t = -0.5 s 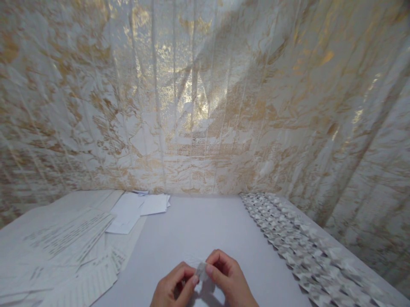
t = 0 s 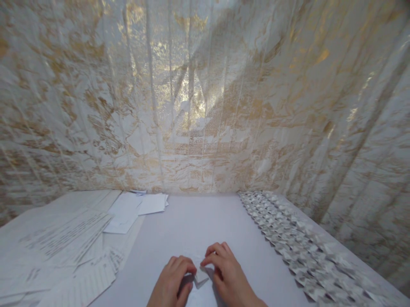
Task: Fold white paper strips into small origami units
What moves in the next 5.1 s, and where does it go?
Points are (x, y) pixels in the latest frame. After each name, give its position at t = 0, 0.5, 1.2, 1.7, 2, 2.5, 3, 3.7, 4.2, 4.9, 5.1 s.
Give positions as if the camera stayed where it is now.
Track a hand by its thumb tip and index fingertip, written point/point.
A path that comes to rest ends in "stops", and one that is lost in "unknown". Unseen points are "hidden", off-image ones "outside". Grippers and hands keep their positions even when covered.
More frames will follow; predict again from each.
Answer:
small white folded origami paper: (201, 275) (200, 280) (198, 281) (198, 283) (199, 281) (200, 281) (200, 267) (198, 275) (197, 275) (197, 274) (197, 272)
left hand: (187, 282)/(196, 279) (191, 286)/(196, 287) (190, 274)/(192, 280) (188, 274)/(192, 275) (188, 275)/(197, 260) (187, 277)/(200, 262) (195, 270)/(195, 273) (193, 276)/(192, 282) (190, 274)/(191, 278) (193, 280)/(196, 276) (193, 277)/(195, 273)
right hand: (220, 277)/(200, 271) (208, 286)/(198, 280) (205, 274)/(201, 277) (208, 276)/(202, 273) (214, 279)/(202, 270) (213, 282)/(202, 266) (204, 273)/(204, 274) (205, 277)/(203, 278) (207, 273)/(203, 272) (206, 278)/(198, 275) (205, 271)/(199, 274)

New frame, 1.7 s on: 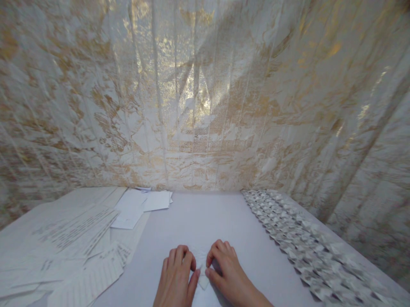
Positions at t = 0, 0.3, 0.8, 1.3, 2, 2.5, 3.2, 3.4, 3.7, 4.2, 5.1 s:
small white folded origami paper: (203, 278) (203, 277) (204, 277) (205, 263) (203, 270) (201, 271) (201, 269) (201, 267) (205, 266) (203, 268) (206, 269)
left hand: (193, 269)/(197, 270) (193, 270)/(202, 256) (192, 272)/(205, 258) (200, 265)/(200, 269) (197, 272)/(197, 277) (195, 270)/(196, 273) (197, 275)/(200, 272) (197, 273)/(200, 268) (204, 272)/(204, 262) (204, 269)/(200, 263) (208, 265)/(203, 282)
right hand: (213, 272)/(207, 269) (218, 275)/(206, 266) (217, 277)/(207, 262) (209, 269)/(209, 269) (209, 273)/(208, 273) (211, 269)/(207, 268) (210, 273)/(202, 271) (210, 267)/(203, 269) (208, 264)/(205, 268) (210, 270)/(203, 268) (203, 263)/(210, 268)

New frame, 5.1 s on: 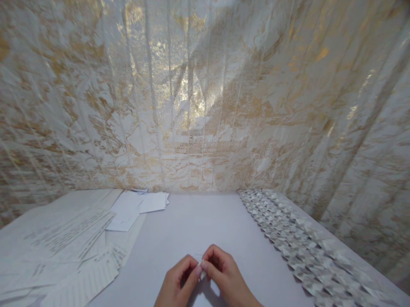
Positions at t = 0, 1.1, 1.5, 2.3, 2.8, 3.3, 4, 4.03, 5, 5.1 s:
left hand: (202, 265)/(199, 282) (196, 270)/(194, 263) (200, 265)/(193, 270) (202, 267)/(193, 274) (197, 260)/(196, 279) (199, 261)/(192, 282) (202, 268)/(196, 286) (202, 269)/(196, 287) (197, 265)/(195, 265) (197, 267)/(193, 267)
right hand: (198, 263)/(205, 268) (199, 268)/(201, 266) (199, 266)/(204, 265) (199, 266)/(204, 268) (205, 273)/(198, 276) (198, 271)/(202, 277) (200, 269)/(198, 264) (200, 270)/(198, 265) (205, 269)/(201, 268) (205, 269)/(201, 267)

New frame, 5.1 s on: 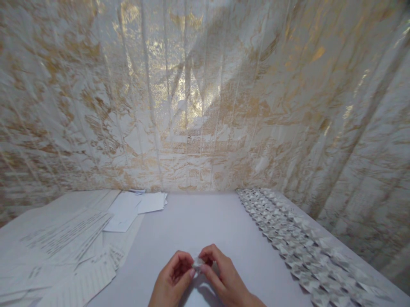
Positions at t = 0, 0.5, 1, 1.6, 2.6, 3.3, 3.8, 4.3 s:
small white folded origami paper: (197, 264) (199, 270) (198, 259) (195, 267) (198, 270) (197, 271) (196, 273) hidden
left hand: (195, 266)/(191, 267) (197, 266)/(193, 272) (197, 264)/(192, 257) (199, 266)/(198, 279) (193, 264)/(193, 262) (191, 270)/(191, 263) (188, 272)/(191, 264) (192, 270)/(193, 267)
right hand: (202, 268)/(199, 266) (197, 267)/(197, 272) (202, 256)/(205, 261) (195, 265)/(200, 271) (204, 271)/(197, 255) (204, 277)/(196, 257) (206, 276)/(200, 265) (201, 265)/(204, 271)

